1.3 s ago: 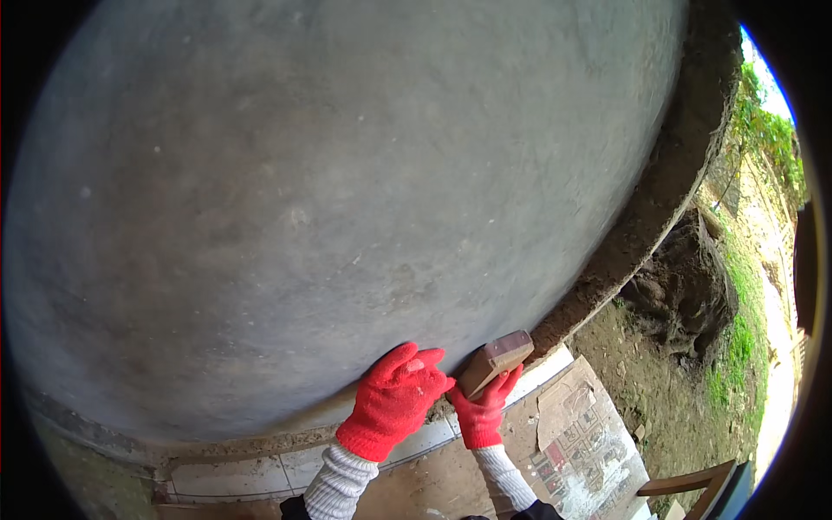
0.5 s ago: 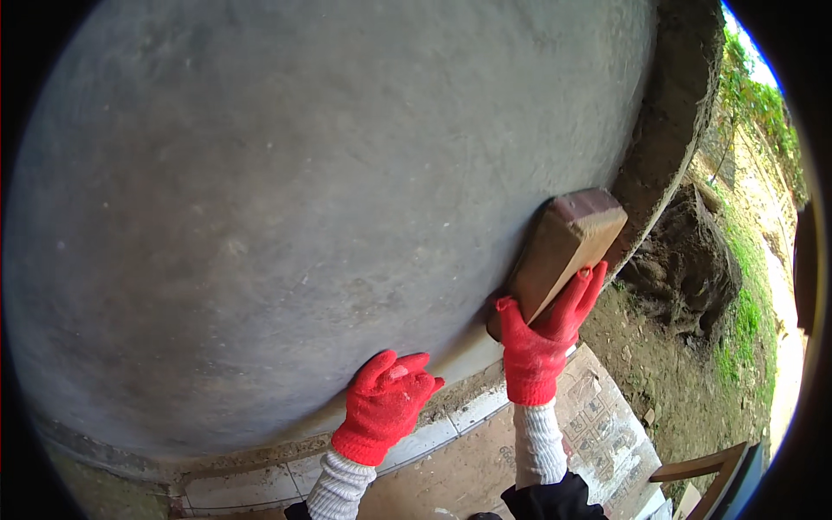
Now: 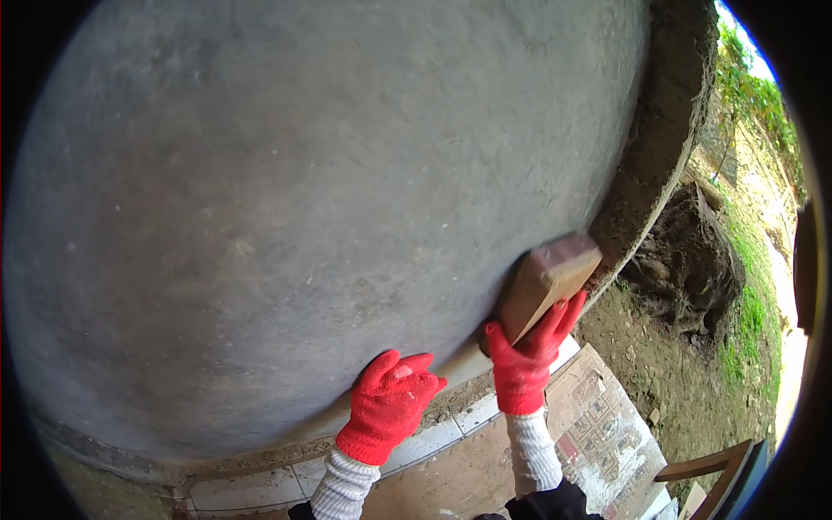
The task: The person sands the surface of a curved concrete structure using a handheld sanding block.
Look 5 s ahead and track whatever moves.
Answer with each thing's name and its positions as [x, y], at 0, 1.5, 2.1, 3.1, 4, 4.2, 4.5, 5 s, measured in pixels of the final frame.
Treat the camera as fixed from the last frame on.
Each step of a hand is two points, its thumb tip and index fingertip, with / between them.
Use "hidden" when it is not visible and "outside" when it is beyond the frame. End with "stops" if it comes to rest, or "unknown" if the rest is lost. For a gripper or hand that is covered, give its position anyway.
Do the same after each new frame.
wooden sanding block: [545, 286] [509, 354] [512, 339] [502, 359] [545, 285] [500, 358] [543, 283] [544, 280]
left hand: [427, 382]/[426, 386] [443, 379]/[428, 386] [430, 381]/[426, 388] [437, 381]/[426, 387] [435, 378]/[424, 385] [438, 380]/[428, 386] [436, 388]/[429, 390] [443, 387]/[431, 393]
right hand: [486, 325]/[565, 293] [465, 382]/[520, 361] [461, 371]/[522, 344] [456, 382]/[517, 359] [481, 329]/[565, 295] [454, 380]/[517, 358] [476, 328]/[565, 294] [477, 332]/[562, 296]

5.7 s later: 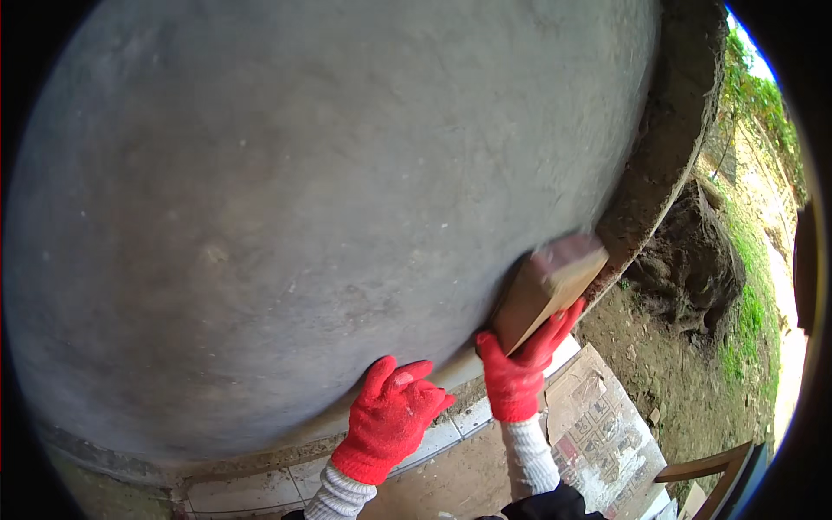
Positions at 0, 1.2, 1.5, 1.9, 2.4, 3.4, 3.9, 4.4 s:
wooden sanding block: [547, 287] [528, 322] [543, 286] [511, 344] [503, 356] [512, 352] [513, 338] [528, 317]
right hand: [476, 341]/[561, 308] [466, 358]/[546, 334] [474, 340]/[562, 306] [458, 373]/[532, 347] [454, 378]/[522, 360] [462, 371]/[530, 356] [457, 367]/[530, 349] [464, 355]/[542, 333]

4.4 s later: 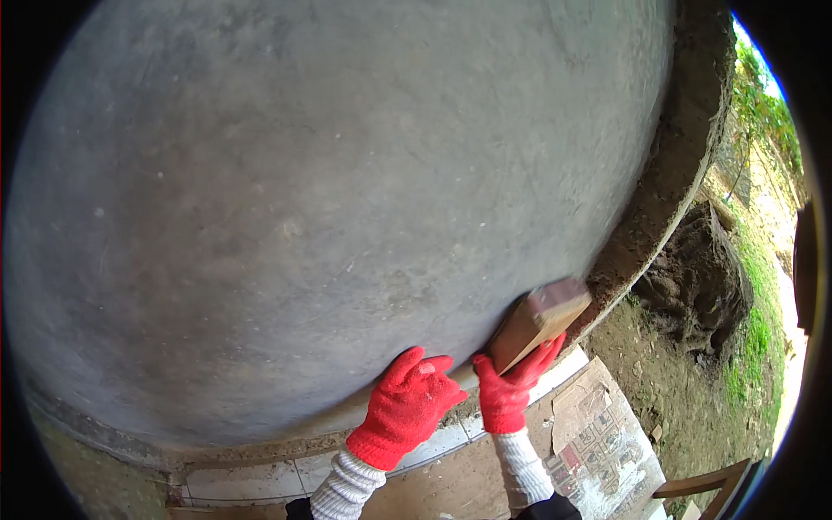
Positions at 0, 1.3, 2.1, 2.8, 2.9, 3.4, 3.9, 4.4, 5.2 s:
wooden sanding block: [538, 322] [503, 367] [570, 265] [575, 239] [557, 282] [571, 250] [566, 259] [550, 300] [536, 282]
left hand: [453, 394]/[447, 391] [458, 395]/[450, 392] [449, 394]/[442, 395] [446, 391]/[438, 391] [449, 392]/[440, 392] [442, 392]/[435, 391] [450, 392]/[437, 395] [447, 392]/[439, 394] [422, 402]/[422, 394]
right hand: [475, 357]/[551, 337] [463, 383]/[530, 368] [511, 302]/[604, 264] [505, 294]/[606, 254] [492, 325]/[582, 296] [497, 305]/[594, 264] [500, 311]/[593, 274] [484, 336]/[573, 304] [469, 332]/[558, 302]

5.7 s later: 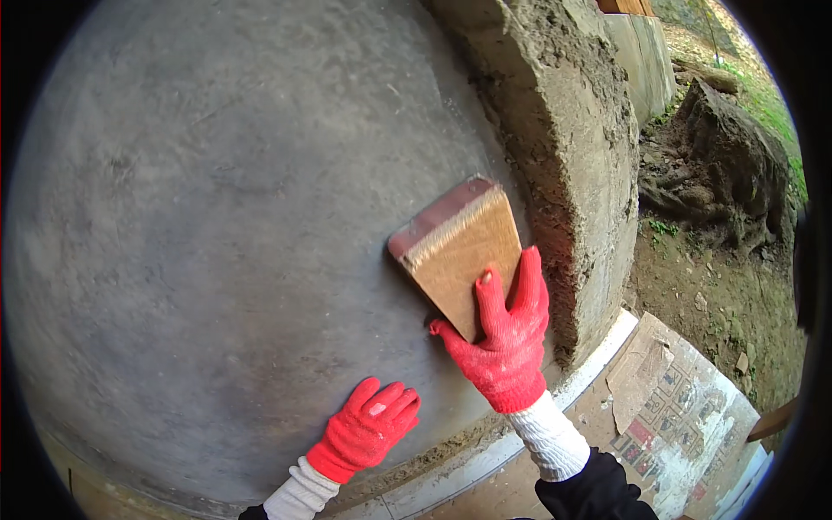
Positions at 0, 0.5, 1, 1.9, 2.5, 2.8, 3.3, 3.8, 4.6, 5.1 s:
wooden sanding block: [462, 253] [466, 270] [487, 319] [475, 323] [492, 325] [492, 308] [508, 343] [512, 367] [490, 289] [510, 354]
right hand: [443, 330]/[479, 286] [452, 343]/[489, 300] [463, 370]/[502, 328] [463, 372]/[489, 345] [471, 374]/[504, 341] [467, 362]/[500, 324] [480, 381]/[511, 353] [485, 395]/[520, 367] [465, 352]/[501, 310] [480, 387]/[518, 356]

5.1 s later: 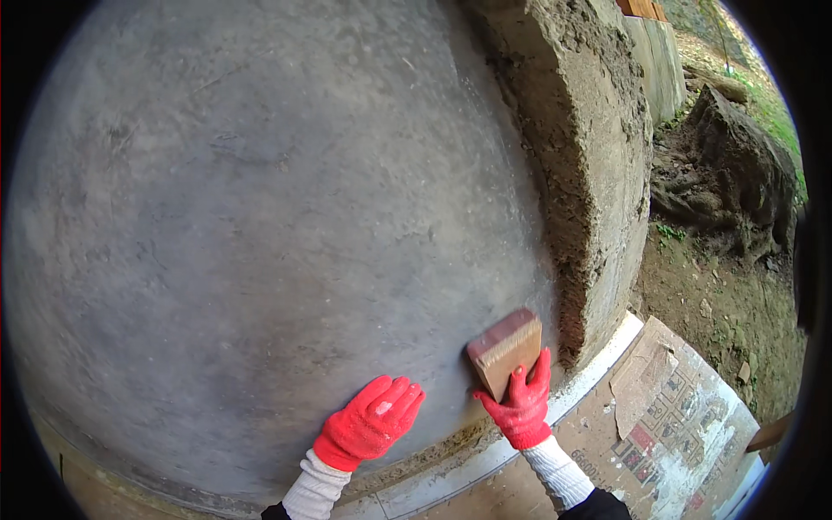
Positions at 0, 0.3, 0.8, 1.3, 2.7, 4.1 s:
wooden sanding block: [507, 352] [477, 260] [457, 250] [472, 286] [487, 307] [519, 354]
left hand: [400, 408]/[415, 393] [392, 412]/[406, 395] [392, 410]/[405, 396] [396, 408]/[409, 396] [398, 409]/[412, 394] [419, 403]/[416, 393]
right hand: [476, 386]/[515, 355] [451, 343]/[492, 293] [443, 336]/[482, 285] [456, 351]/[494, 310] [464, 368]/[507, 325] [487, 390]/[532, 354]

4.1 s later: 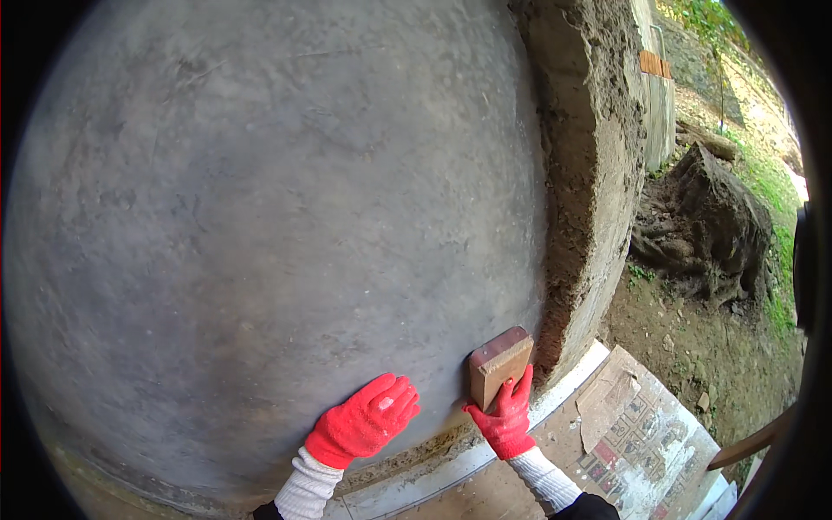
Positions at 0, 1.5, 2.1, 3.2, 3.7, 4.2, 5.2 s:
wooden sanding block: [501, 367] [508, 249] [517, 270] [510, 263] [519, 295] [516, 354] [505, 374]
left hand: [407, 405]/[407, 396] [422, 401]/[417, 397] [426, 396]/[419, 393] [429, 395]/[422, 394] [429, 395]/[422, 393] [435, 394]/[427, 392] [436, 395]/[427, 394]
right hand: [465, 400]/[515, 366] [473, 330]/[526, 279] [484, 339]/[535, 290] [479, 332]/[529, 280] [478, 353]/[531, 304] [482, 384]/[527, 350] [478, 398]/[522, 373]

